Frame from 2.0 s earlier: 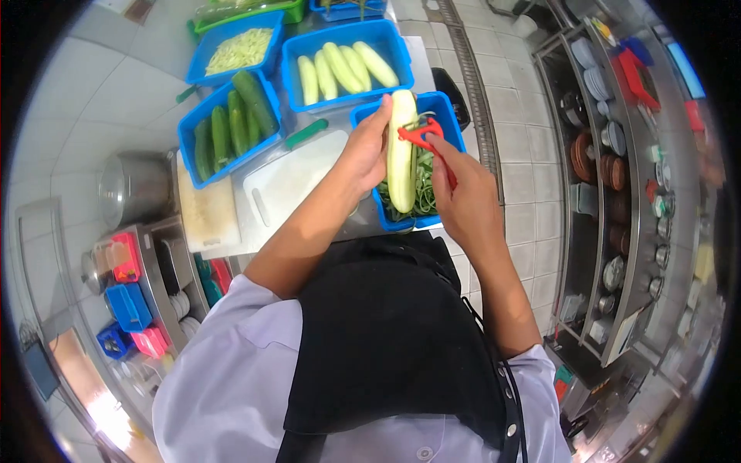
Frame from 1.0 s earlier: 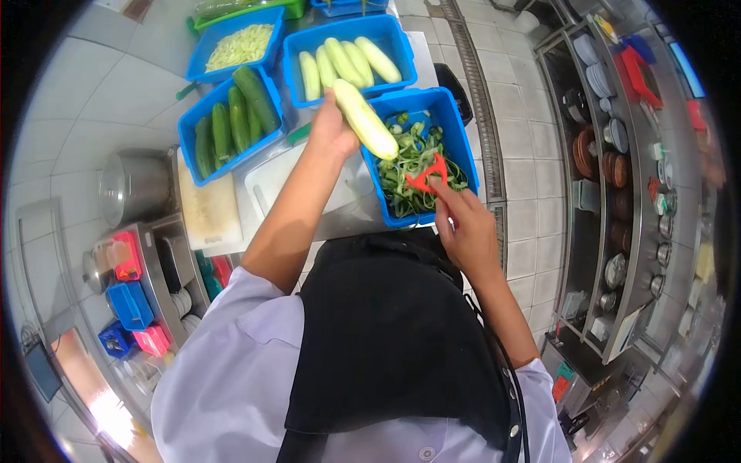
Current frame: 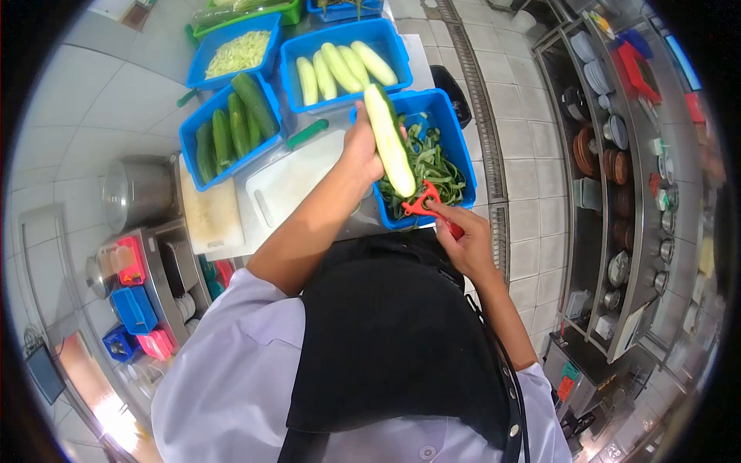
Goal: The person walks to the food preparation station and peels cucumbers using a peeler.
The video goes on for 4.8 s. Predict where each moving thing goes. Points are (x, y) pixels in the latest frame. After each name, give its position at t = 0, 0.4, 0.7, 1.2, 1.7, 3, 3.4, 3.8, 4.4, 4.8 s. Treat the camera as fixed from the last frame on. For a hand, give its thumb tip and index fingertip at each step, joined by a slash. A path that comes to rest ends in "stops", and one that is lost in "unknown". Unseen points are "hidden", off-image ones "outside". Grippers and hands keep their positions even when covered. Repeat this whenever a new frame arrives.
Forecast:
red peeler: (426, 204) (442, 189) (442, 122) (433, 125) (440, 122) (431, 144) (423, 113) (410, 156) (425, 127) (420, 195)
cucumber: (389, 140) (389, 149) (414, 170) (404, 157) (406, 154) (389, 146) (404, 157) (390, 135) (405, 145) (363, 117)
left hand: (363, 100)/(384, 105) (357, 100)/(392, 116) (398, 106)/(432, 131) (402, 104)/(428, 125) (409, 106)/(432, 122) (363, 88)/(405, 99) (391, 94)/(428, 108) (366, 77)/(410, 90) (388, 78)/(430, 98) (324, 76)/(368, 76)
right hand: (441, 222)/(434, 202) (450, 212)/(446, 188) (458, 152)/(452, 126) (450, 156)/(445, 130) (460, 154)/(452, 128) (449, 171)/(441, 148) (437, 139)/(432, 119) (424, 182)/(419, 159) (436, 159)/(434, 135) (434, 216)/(428, 193)

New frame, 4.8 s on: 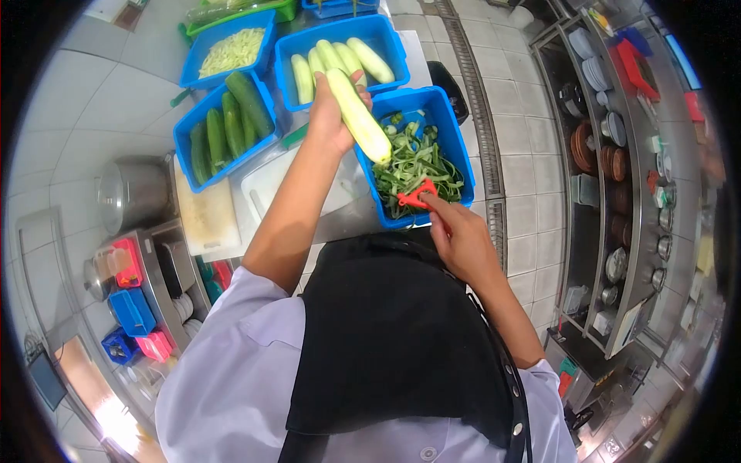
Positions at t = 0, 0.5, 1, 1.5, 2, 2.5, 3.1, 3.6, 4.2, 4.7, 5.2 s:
red peeler: (418, 196) (430, 190) (444, 110) (413, 151) (421, 173) (428, 162) (414, 195) (442, 175) (460, 184) (444, 154) (407, 168)
cucumber: (359, 116) (359, 121) (408, 159) (391, 134) (373, 117) (367, 126) (370, 128) (351, 138) (353, 55) (361, 55) (361, 55)
left hand: (319, 74)/(365, 74) (316, 85)/(358, 86) (399, 92)/(431, 121) (375, 71)/(413, 89) (337, 71)/(376, 76) (334, 77)/(374, 82) (331, 80)/(374, 86) (345, 101)/(358, 106) (364, 76)/(346, 59) (227, 150)/(211, 146) (217, 144)/(217, 141)
right hand: (432, 217)/(426, 193) (441, 216)/(434, 192) (456, 139)/(451, 115) (430, 178)/(426, 157) (434, 203)/(429, 182) (441, 193)/(435, 169) (432, 216)/(426, 193) (451, 199)/(448, 173) (466, 201)/(461, 185) (452, 167)/(443, 158) (414, 176)/(400, 186)

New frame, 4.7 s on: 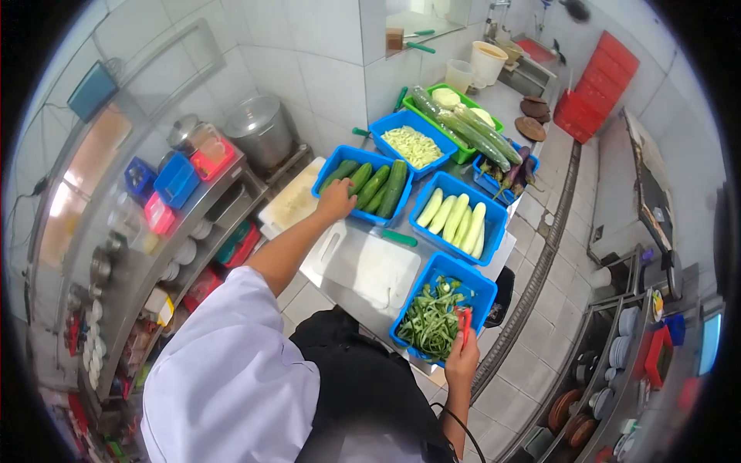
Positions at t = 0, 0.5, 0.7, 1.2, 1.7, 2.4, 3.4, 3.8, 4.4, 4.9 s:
red peeler: (465, 323) (438, 312) (442, 304) (455, 309) (471, 322) (466, 315) (466, 277) (416, 312) (477, 284) (425, 327)
cucumber: (357, 182) (358, 180) (366, 198) (427, 300) (442, 309) (452, 295) (432, 293) (436, 256) (448, 296) (445, 259)
left hand: (355, 198)/(351, 184) (355, 188)/(355, 185) (360, 200)/(374, 202) (417, 310)/(440, 298) (439, 311)/(458, 299) (456, 278)/(470, 278) (442, 264)/(456, 275) (437, 224)/(451, 244) (460, 263)/(469, 284) (452, 225)/(465, 248)
right hand: (463, 333)/(462, 325) (438, 320)/(424, 320) (434, 314)/(431, 314) (451, 326)/(467, 308) (467, 340)/(485, 324) (464, 331)/(481, 317) (463, 302)/(473, 282) (419, 335)/(424, 314) (472, 308)/(481, 290) (430, 343)/(434, 326)

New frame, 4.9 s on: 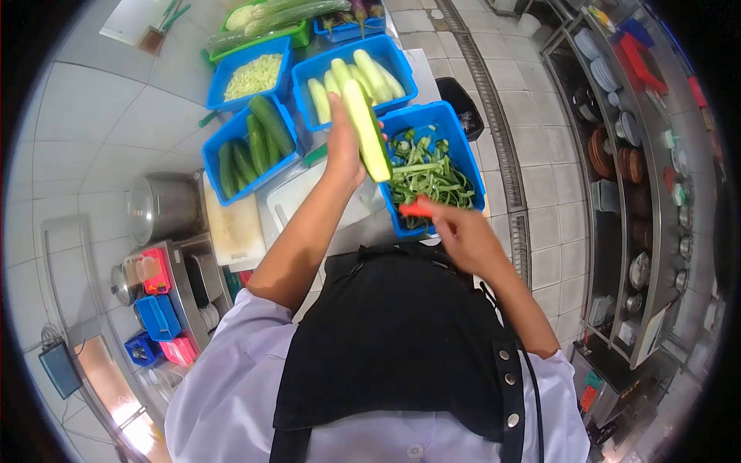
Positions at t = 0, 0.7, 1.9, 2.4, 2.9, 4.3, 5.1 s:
red peeler: (417, 208) (406, 171) (412, 189) (401, 192) (418, 107) (417, 136) (447, 189)
cucumber: (367, 131) (382, 140) (365, 128) (367, 131) (399, 157) (403, 168) (380, 172)
left hand: (338, 98)/(376, 102) (357, 104)/(393, 108) (336, 93)/(372, 99) (339, 94)/(370, 102) (380, 112)/(410, 122) (388, 114)/(428, 135) (404, 159)/(390, 137)
right hand: (436, 218)/(424, 199) (428, 192)/(415, 168) (432, 210)/(420, 194) (420, 215)/(409, 191) (439, 135)/(429, 112) (434, 147)/(425, 134) (463, 203)/(455, 190)

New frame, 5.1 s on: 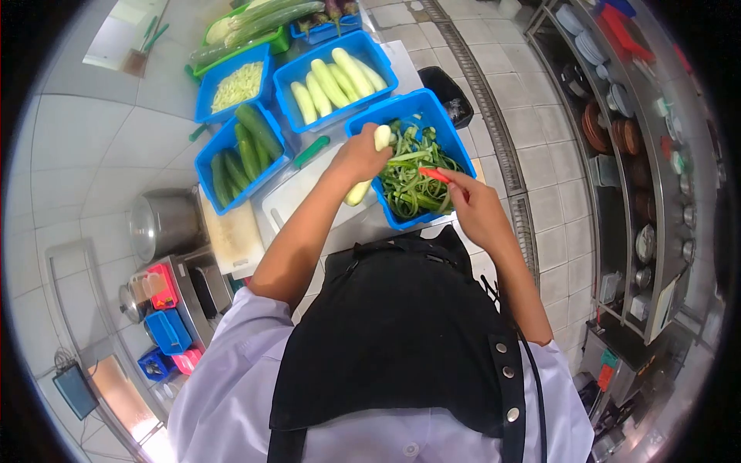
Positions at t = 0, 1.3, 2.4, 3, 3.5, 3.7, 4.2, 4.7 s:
red peeler: (434, 175) (398, 184) (395, 170) (403, 201) (424, 134) (410, 135) (394, 152) (391, 170)
cucumber: (368, 166) (369, 134) (360, 137) (351, 130) (399, 176) (393, 174) (380, 160) (357, 135)
left hand: (390, 150)/(375, 130) (336, 97)/(366, 96) (319, 112)/(345, 110) (312, 108)/(343, 102) (381, 122)/(415, 141) (378, 121)/(411, 139) (361, 108)/(396, 115) (321, 96)/(357, 93)
right hand: (451, 187)/(443, 175) (424, 202)/(411, 182) (413, 200)/(400, 173) (421, 220)/(408, 198) (443, 157)/(436, 135) (431, 155)/(422, 133) (415, 171)/(408, 150) (413, 188)/(405, 169)

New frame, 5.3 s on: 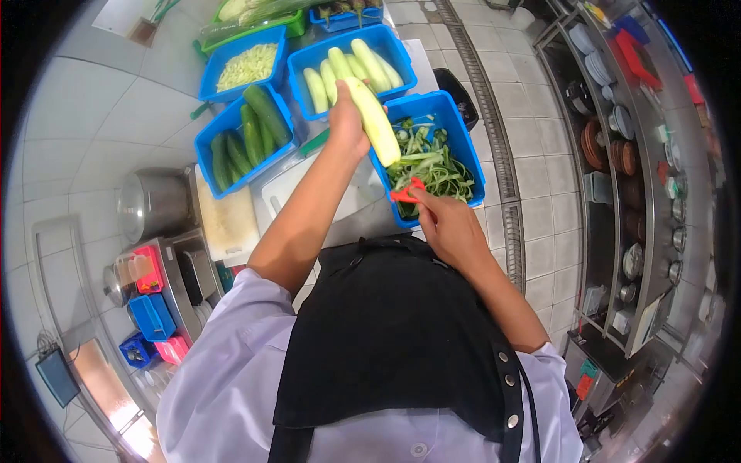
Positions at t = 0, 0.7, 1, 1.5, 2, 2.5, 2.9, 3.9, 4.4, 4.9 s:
red peeler: (408, 193) (433, 152) (428, 123) (458, 146) (439, 124) (416, 174) (433, 130) (423, 179) (431, 128) (412, 162)
cucumber: (374, 122) (384, 136) (406, 150) (399, 148) (415, 158) (384, 126) (399, 142) (378, 129) (407, 170) (396, 162)
left hand: (343, 80)/(375, 81) (360, 89)/(395, 96) (391, 97)/(421, 108) (391, 95)/(414, 113) (409, 102)/(435, 120) (358, 86)/(386, 93) (392, 90)/(416, 102) (350, 89)/(383, 92) (405, 106)/(433, 128) (381, 106)/(414, 125)
right hand: (427, 206)/(419, 184) (448, 177)/(441, 152) (441, 145)/(434, 123) (471, 161)/(464, 143) (453, 141)/(445, 124) (432, 189)/(422, 171) (447, 150)/(438, 134) (442, 196)/(434, 177) (447, 146)/(440, 131) (427, 177)/(422, 163)

